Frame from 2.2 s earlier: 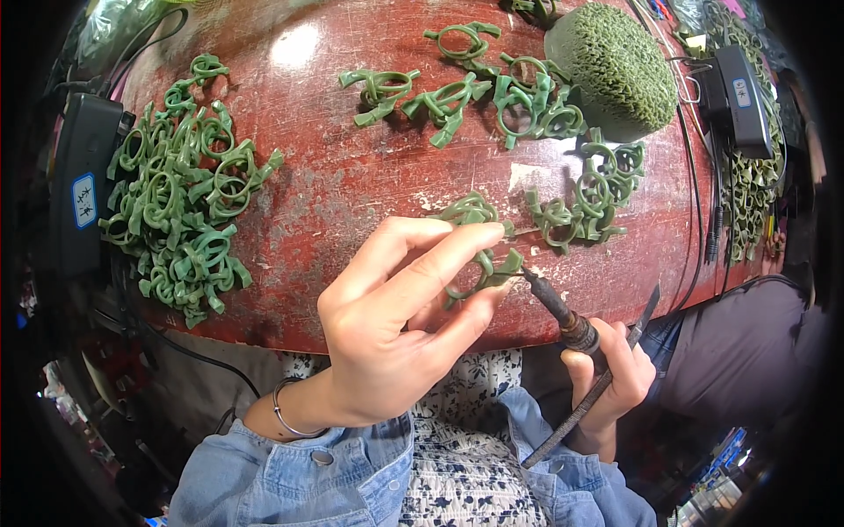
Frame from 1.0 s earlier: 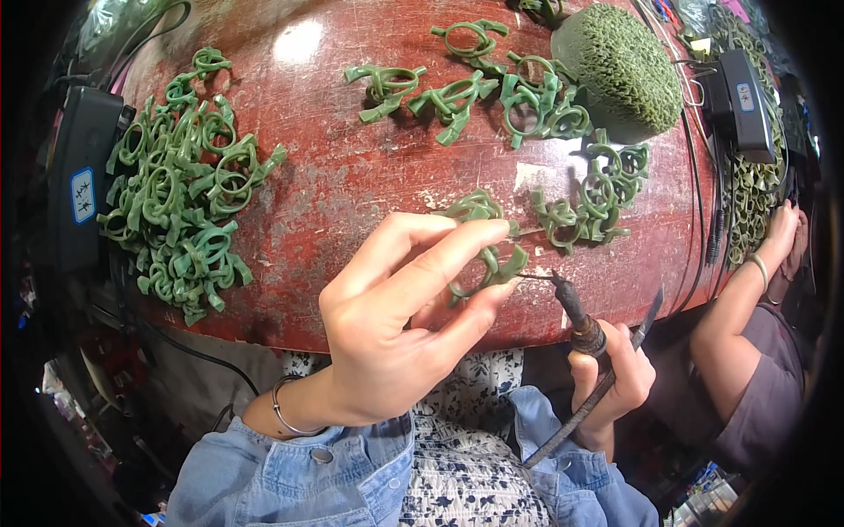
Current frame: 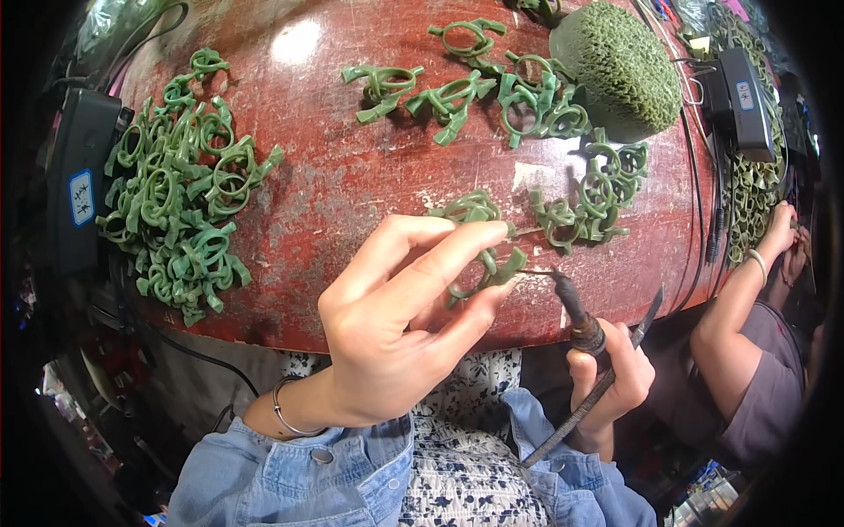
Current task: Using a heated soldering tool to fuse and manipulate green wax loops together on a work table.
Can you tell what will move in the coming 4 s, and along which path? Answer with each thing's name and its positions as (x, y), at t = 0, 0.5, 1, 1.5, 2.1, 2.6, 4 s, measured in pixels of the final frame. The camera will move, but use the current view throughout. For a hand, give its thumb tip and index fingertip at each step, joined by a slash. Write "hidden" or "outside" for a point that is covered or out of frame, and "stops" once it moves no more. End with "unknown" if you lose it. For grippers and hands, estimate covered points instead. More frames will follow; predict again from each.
green wax ring piece: (489, 271) (477, 278) (471, 284) (466, 283) (458, 282) (460, 281) (475, 277)
soldering iron: (580, 321) (661, 219) (661, 209) (656, 201) (650, 201) (653, 207) (632, 276)
long flat metal blade: (600, 385) (656, 316) (659, 304) (657, 298) (655, 297) (656, 300) (630, 367)
left hand: (476, 288)/(488, 226) (465, 293)/(478, 239) (471, 300)/(477, 245) (468, 307)/(471, 245) (468, 309)/(470, 243) (478, 299)/(476, 240) (471, 298)/(472, 233)
right hand: (556, 348)/(590, 324) (647, 254)/(667, 247) (645, 246)/(665, 239) (643, 239)/(665, 233) (641, 239)/(661, 232) (642, 243)/(662, 237) (614, 306)/(631, 288)

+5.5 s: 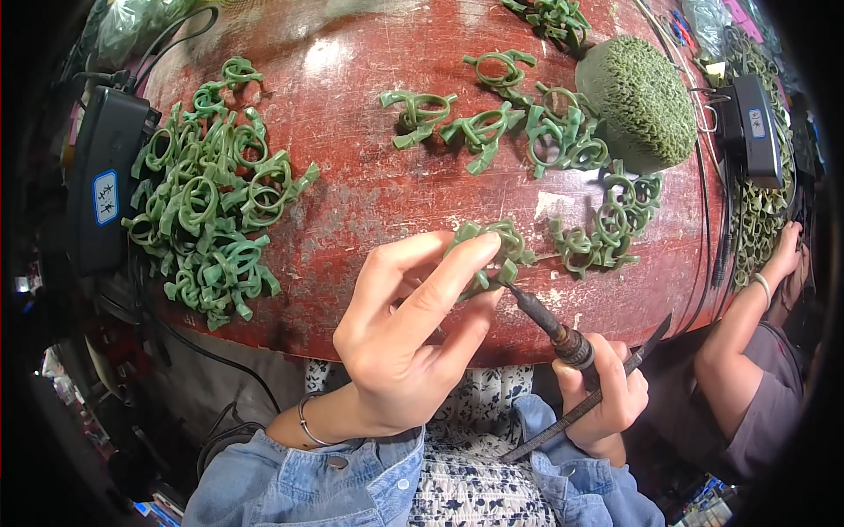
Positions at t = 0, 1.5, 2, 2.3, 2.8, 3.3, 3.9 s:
green wax ring piece: (489, 274) (463, 272) (440, 272) (439, 263) (434, 257) stops
soldering iron: (559, 335) (670, 226) (669, 226) (679, 261) (518, 336) (513, 333) (510, 334)
long flat metal blade: (593, 397) (667, 318) (664, 316) (653, 362) (562, 399) stops
left hand: (459, 295)/(475, 240) (477, 298)/(472, 235) (447, 316)/(459, 228) (408, 309)/(461, 220) (408, 293)/(457, 211) (410, 296)/(455, 208) (414, 299)/(457, 205)
right hand: (552, 357)/(587, 331) (661, 264)/(684, 256) (662, 260)/(677, 256) (658, 295)/(667, 286) (499, 365)/(545, 329) stops

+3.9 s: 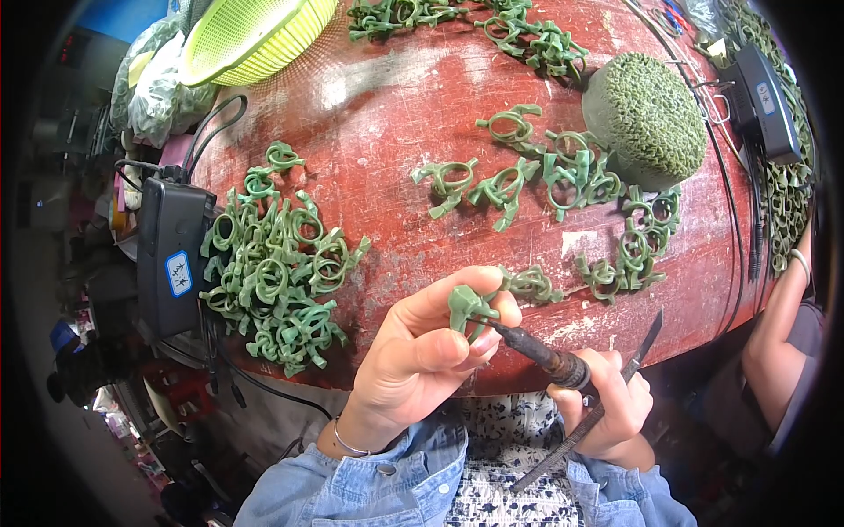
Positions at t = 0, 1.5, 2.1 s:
green wax ring piece: (470, 310) (451, 309) (453, 312)
soldering iron: (550, 360) (680, 244) (689, 257)
long flat metal blade: (595, 414) (680, 338) (682, 349)
left hand: (453, 347)/(486, 262) (417, 348)/(466, 269) (422, 348)/(469, 272)
right hand: (538, 389)/(575, 352) (671, 284)/(692, 276) (676, 293)/(693, 280)

